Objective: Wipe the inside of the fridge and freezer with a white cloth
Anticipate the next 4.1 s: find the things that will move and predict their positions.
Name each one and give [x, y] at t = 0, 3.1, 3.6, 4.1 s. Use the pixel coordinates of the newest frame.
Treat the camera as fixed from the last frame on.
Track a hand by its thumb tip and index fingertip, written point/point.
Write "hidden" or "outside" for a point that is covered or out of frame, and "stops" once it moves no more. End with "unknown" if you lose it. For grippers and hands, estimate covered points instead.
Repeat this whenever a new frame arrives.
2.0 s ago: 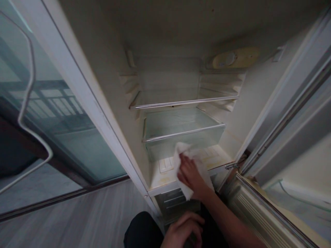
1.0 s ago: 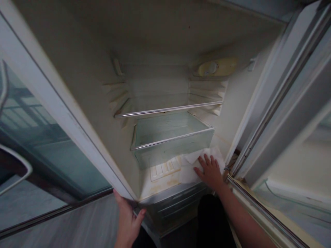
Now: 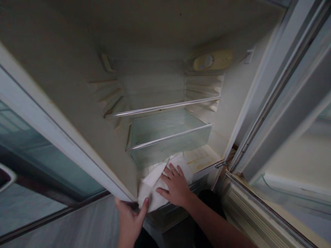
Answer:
white cloth: [163, 181] hidden hidden outside
fridge door with clear shelves: [299, 148] outside outside outside
left hand: [146, 197]/[125, 187] [310, 213]/[284, 199] [307, 215]/[282, 200] [306, 215]/[284, 199]

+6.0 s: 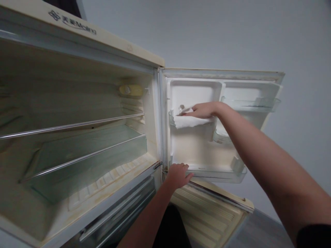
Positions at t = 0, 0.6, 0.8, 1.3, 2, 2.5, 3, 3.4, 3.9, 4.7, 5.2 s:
white cloth: [187, 118] [179, 116] [180, 117] [187, 116] [171, 114] [169, 116] [199, 123] [179, 123] [167, 127] [183, 131] [216, 132]
right hand: [183, 116]/[189, 115] [176, 116]/[175, 118] [178, 117]/[176, 118] [189, 114]/[193, 115] [166, 121]/[176, 117] [172, 118]/[169, 113] [200, 128]/[196, 125] [181, 123]/[177, 115] [164, 134]/[161, 126] [187, 125]/[182, 120] [219, 129]/[210, 123]

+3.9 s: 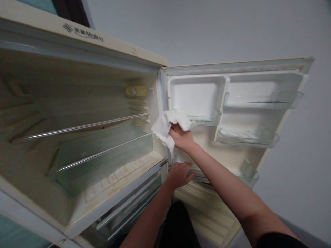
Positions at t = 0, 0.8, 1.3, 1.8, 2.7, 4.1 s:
white cloth: [170, 127] [187, 131] [221, 133] [210, 124] [196, 111] [183, 106]
right hand: [167, 134]/[163, 126] [191, 125]/[185, 119] [225, 130]/[214, 123] unknown

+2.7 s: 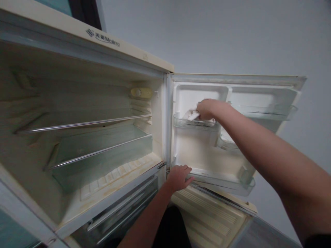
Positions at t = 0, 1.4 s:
white cloth: [198, 116] [186, 110]
right hand: [199, 115]/[200, 112] [187, 115]/[184, 111]

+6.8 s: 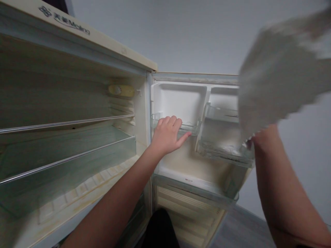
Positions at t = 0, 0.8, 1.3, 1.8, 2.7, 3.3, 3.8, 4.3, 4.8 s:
white cloth: hidden [241, 120] [229, 119] [219, 118] stops
left hand: [190, 133]/[180, 129] [192, 134]/[183, 129] [194, 134]/[184, 130] [199, 137]/[189, 127] stops

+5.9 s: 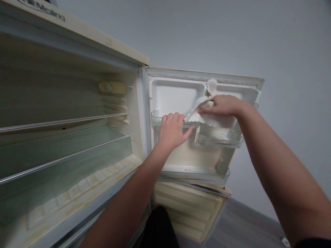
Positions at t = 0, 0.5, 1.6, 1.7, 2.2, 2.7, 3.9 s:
right hand: [198, 112]/[207, 108] [199, 116]/[208, 108] [198, 121]/[206, 107] stops

